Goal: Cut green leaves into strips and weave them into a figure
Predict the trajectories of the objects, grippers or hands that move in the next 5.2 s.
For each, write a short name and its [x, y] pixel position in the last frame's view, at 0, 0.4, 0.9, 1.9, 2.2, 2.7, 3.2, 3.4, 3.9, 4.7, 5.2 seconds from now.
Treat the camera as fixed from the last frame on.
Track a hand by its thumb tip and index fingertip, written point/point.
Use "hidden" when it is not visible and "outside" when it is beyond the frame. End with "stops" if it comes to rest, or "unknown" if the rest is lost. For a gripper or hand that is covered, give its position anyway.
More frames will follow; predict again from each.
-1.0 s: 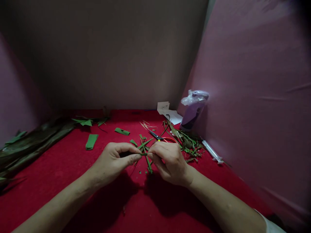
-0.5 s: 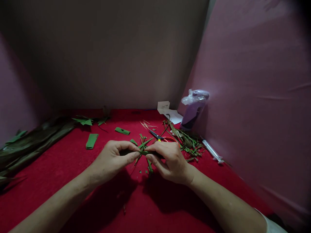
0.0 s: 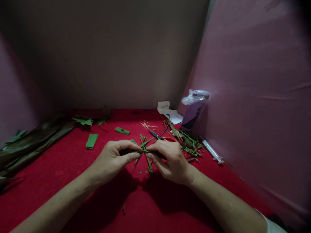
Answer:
woven green leaf-strip figure: [144, 151] [144, 150] [144, 150] [145, 148] [140, 148] [140, 148] [140, 148] [140, 147] [140, 147] [140, 145] [137, 143]
left hand: [141, 154]/[144, 152] [141, 154]/[144, 150] [140, 152]/[145, 150] [139, 152]/[146, 148] [137, 146]/[135, 145] [133, 137]/[135, 139] [140, 147]/[138, 151] [139, 146]/[139, 150] [140, 148]/[140, 151] [140, 147]/[139, 153] [137, 143]/[137, 148]
right hand: [149, 155]/[146, 152] [150, 154]/[146, 152] [149, 155]/[145, 152] [151, 154]/[146, 153] [147, 153]/[147, 157] [144, 152]/[147, 159] [144, 153]/[144, 158] [145, 151]/[145, 159] [144, 151]/[145, 158] [145, 147]/[145, 156] [166, 145]/[162, 141]

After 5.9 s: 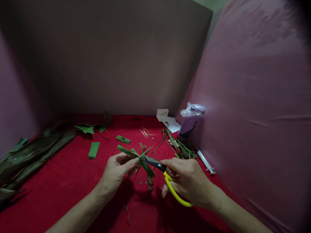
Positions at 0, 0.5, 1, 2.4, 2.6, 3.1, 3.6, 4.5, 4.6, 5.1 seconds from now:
right hand: [164, 182]/[159, 165] [167, 175]/[159, 164] [168, 174]/[159, 163] [169, 174]/[159, 165] [168, 175]/[160, 166] [162, 178]/[159, 163] [164, 177]/[159, 165] [159, 177]/[159, 169] stops

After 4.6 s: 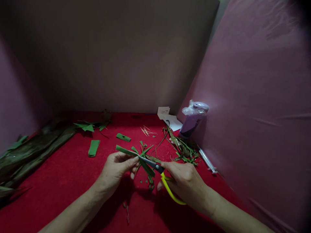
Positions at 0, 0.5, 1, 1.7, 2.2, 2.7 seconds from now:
scissors with red and yellow handles: [166, 175] [166, 175] [166, 153] stops
left hand: [140, 158]/[140, 160] [141, 159]/[140, 162] [140, 159]/[139, 159] [139, 157]/[139, 159] [136, 154]/[132, 160] [129, 152]/[127, 149]
right hand: [159, 178]/[160, 170] [159, 177]/[160, 167] [168, 154]/[165, 150] [143, 159]/[142, 165] [143, 162]/[145, 169] [143, 157]/[143, 163]

